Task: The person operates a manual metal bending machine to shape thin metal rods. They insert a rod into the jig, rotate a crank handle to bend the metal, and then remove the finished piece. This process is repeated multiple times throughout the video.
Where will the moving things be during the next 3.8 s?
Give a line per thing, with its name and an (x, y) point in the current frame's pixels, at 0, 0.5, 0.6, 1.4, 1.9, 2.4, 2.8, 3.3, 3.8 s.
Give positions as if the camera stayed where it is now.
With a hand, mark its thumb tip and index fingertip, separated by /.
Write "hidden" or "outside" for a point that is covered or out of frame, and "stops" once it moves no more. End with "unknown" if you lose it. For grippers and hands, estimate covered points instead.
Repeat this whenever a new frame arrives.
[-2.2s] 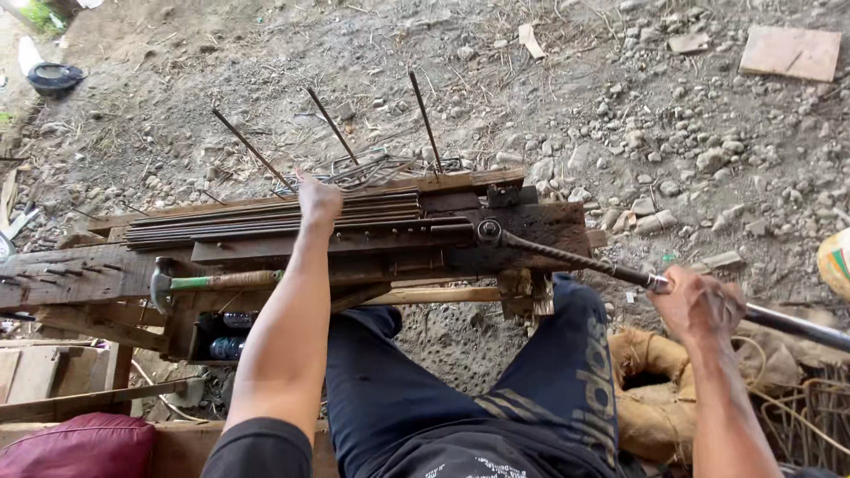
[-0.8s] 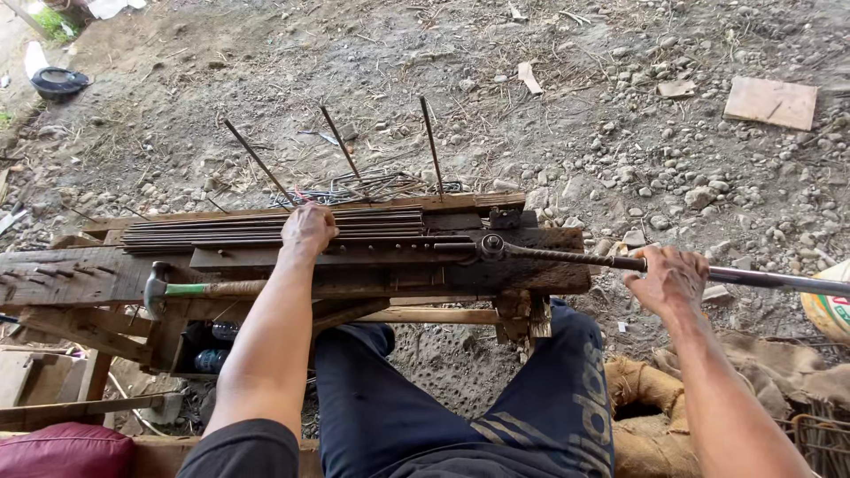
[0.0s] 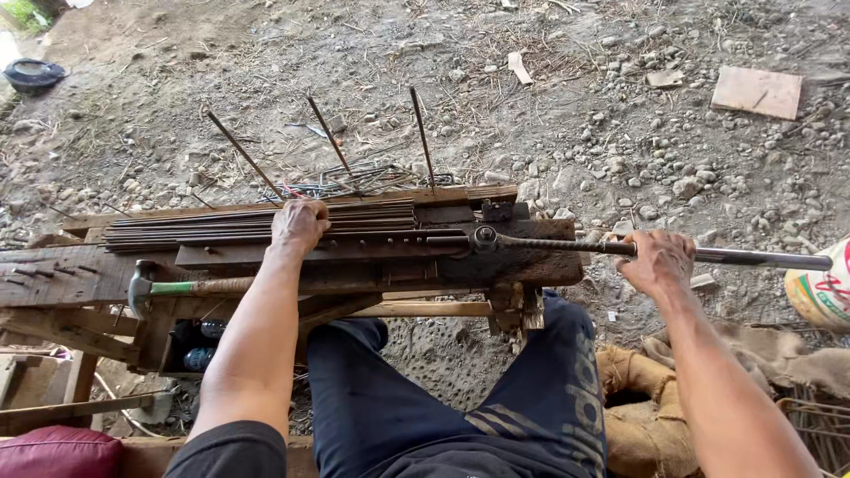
long metal bender lever handle: (644, 251) (634, 232) (629, 229) (468, 135) stops
thin steel rod: (266, 223) (283, 228) (299, 232) (332, 238) (329, 243) (325, 240) (327, 238) (327, 238) (319, 240)
left hand: (328, 225)/(327, 223) (365, 215)/(373, 215) (377, 221)/(382, 218) (386, 238)/(388, 236) (374, 243)/(371, 233) stops
right hand: (615, 265)/(627, 243) (614, 251)/(621, 222) (602, 249)/(615, 215) (480, 241)/(480, 236) (482, 231)/(483, 237) (477, 233)/(478, 235) (483, 231)/(482, 232) (482, 231)/(483, 232) (479, 189)/(468, 177)

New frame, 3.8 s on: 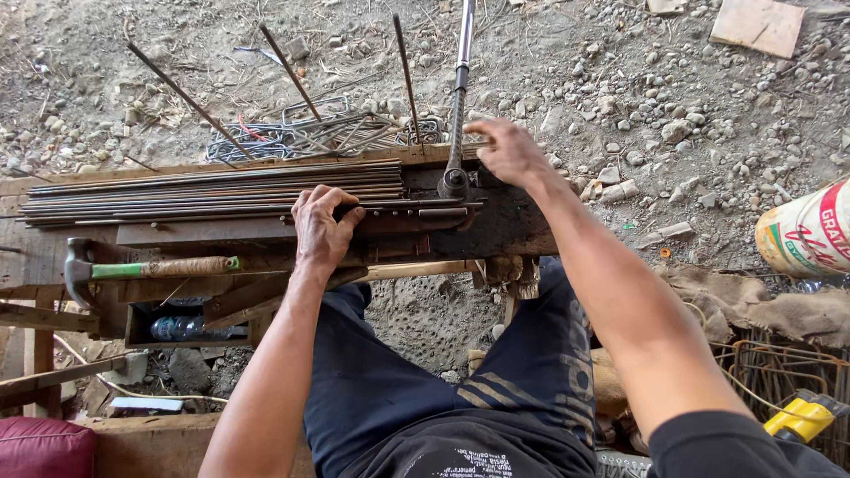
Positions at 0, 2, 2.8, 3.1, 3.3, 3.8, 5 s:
long metal bender lever handle: (462, 74) (661, 262) (645, 334) (658, 275) (655, 236) (615, 143) (454, 79)
thin steel rod: (292, 212) (278, 212) (273, 213) (278, 212) (277, 216) (293, 213) (653, 145)
left hand: (365, 210)/(357, 201) (366, 206)/(355, 201) (366, 207)/(355, 203) (363, 207)/(357, 200) (362, 211)/(354, 211) (362, 206)/(369, 207) (581, 171)/(647, 147)
right hand: (479, 148)/(466, 133) (638, 270)/(675, 287) (625, 338)/(651, 352) (631, 300)/(667, 267) (627, 268)/(664, 223) (586, 222)/(609, 178) (443, 270)/(426, 251)

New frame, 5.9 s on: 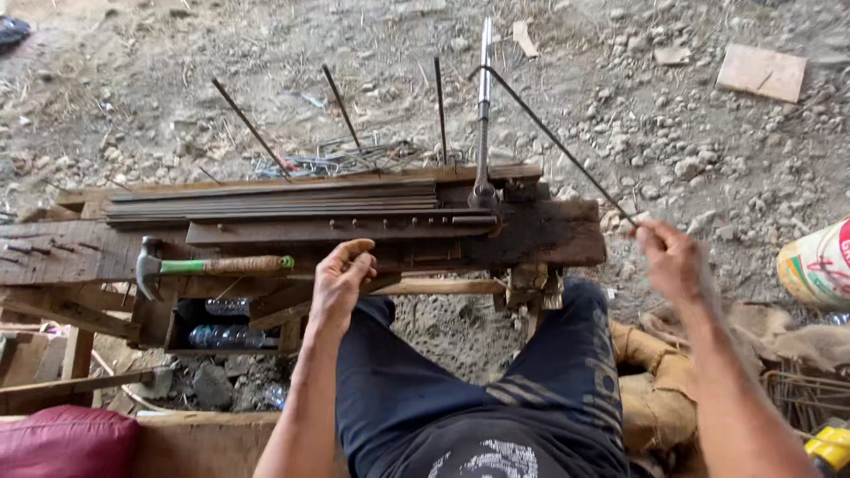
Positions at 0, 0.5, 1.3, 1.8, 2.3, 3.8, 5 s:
long metal bender lever handle: (483, 109) (483, 109) (483, 109) (483, 109) (483, 109) (548, 119) (628, 154)
thin steel rod: (618, 210) (583, 217) (566, 204) (546, 215) (545, 213) (538, 207) (544, 222)
left hand: (370, 255)/(375, 245) (347, 232)/(352, 224) (365, 230)/(367, 211) (382, 238)/(384, 220) (385, 239)/(384, 221) (383, 229)/(383, 219) (384, 241)/(383, 219)
right hand: (641, 231)/(633, 231) (595, 221)/(594, 220) (574, 209)/(573, 208) (563, 217)/(560, 220) (560, 213)/(562, 219) (550, 140)/(539, 142) (619, 137)/(606, 144)

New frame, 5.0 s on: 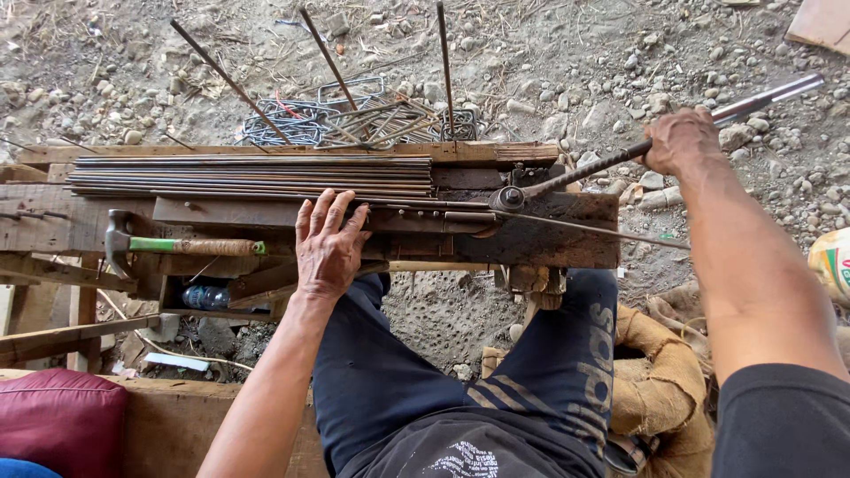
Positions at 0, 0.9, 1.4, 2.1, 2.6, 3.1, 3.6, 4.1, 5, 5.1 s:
long metal bender lever handle: (664, 141) (698, 258) (688, 307) (688, 286) (689, 280) (694, 275) (685, 259) (495, 81) stops
thin steel rod: (551, 222) (511, 284) (490, 317) (490, 308) (486, 337) (469, 460) (300, 267) (335, 256) (498, 241) (505, 244)
left hand: (367, 230)/(366, 206) outside/(579, 457) outside/(498, 466) outside outside outside outside (501, 457)/(513, 461) (369, 306)/(388, 320) (377, 311)/(395, 327)
right hand: (657, 118)/(640, 124) (688, 272)/(712, 282) (644, 297)/(678, 327) (645, 292)/(683, 284) (648, 281)/(684, 271) (652, 277)/(681, 268) (642, 270)/(670, 250) (423, 369)/(412, 344) (616, 292)/(601, 286) (618, 288)/(610, 283)

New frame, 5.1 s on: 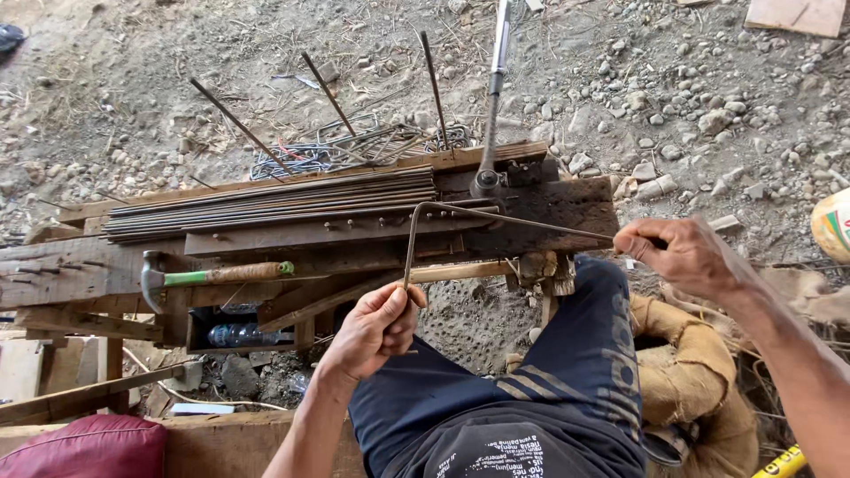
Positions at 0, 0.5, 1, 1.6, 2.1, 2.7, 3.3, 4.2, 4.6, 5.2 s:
long metal bender lever handle: (497, 80) (497, 80) (497, 80) (497, 80) (497, 80) (459, 74) (552, 71) (667, 151) (703, 243) (698, 293)
thin steel rod: (511, 220) (526, 211) (524, 206) (514, 204) (513, 204) (517, 204) (519, 204) (501, 202) (504, 214) (499, 220)
left hand: (403, 293)/(421, 307) (442, 293)/(460, 294) (449, 282)/(440, 249) (446, 280)/(440, 250) (440, 278)/(438, 247) (440, 281)/(438, 250) (443, 282)/(438, 251) (448, 298)/(459, 291) (448, 295)/(456, 290) (436, 319)/(453, 315)
right hand: (622, 248)/(615, 248) (620, 222)/(618, 212) (604, 204)/(605, 204) (545, 202)/(553, 210) (542, 198)/(562, 216) (513, 144)/(473, 135) (569, 106)/(562, 120) (686, 141)/(704, 146) (677, 242)/(702, 254) (674, 285)/(693, 296)

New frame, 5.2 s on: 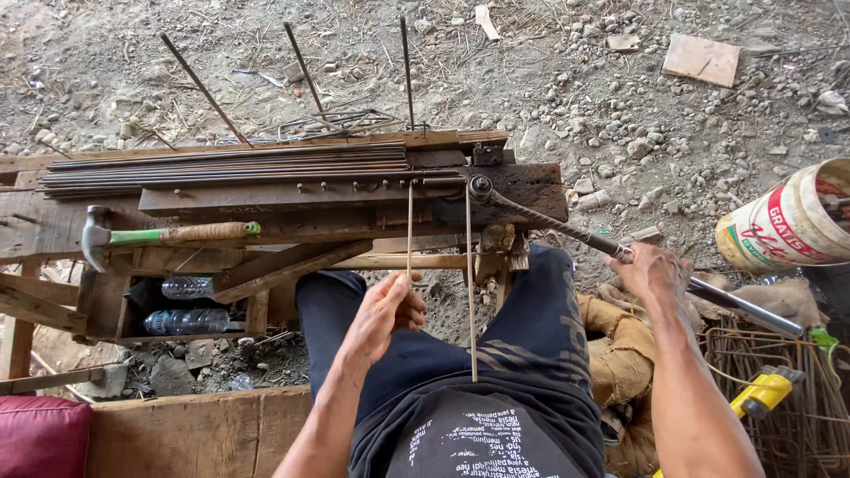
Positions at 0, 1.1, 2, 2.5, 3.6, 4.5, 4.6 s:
long metal bender lever handle: (630, 255) (627, 239) (627, 239) (627, 236) (452, 12) stops
thin steel rod: (466, 187) (469, 182) (468, 179) (467, 182) (443, 151) stops
left hand: (405, 277)/(420, 277) (489, 343)/(497, 340) (499, 342)/(492, 344) (497, 343)/(491, 345) (401, 102)/(406, 90) (387, 76)/(399, 97) (377, 80)/(397, 95)
right hand: (610, 261)/(625, 272) (610, 250)/(632, 243) (610, 252)/(630, 257) (606, 246)/(626, 237) (483, 32)/(490, 68) (437, 0)/(447, 40) outside/(445, 38)

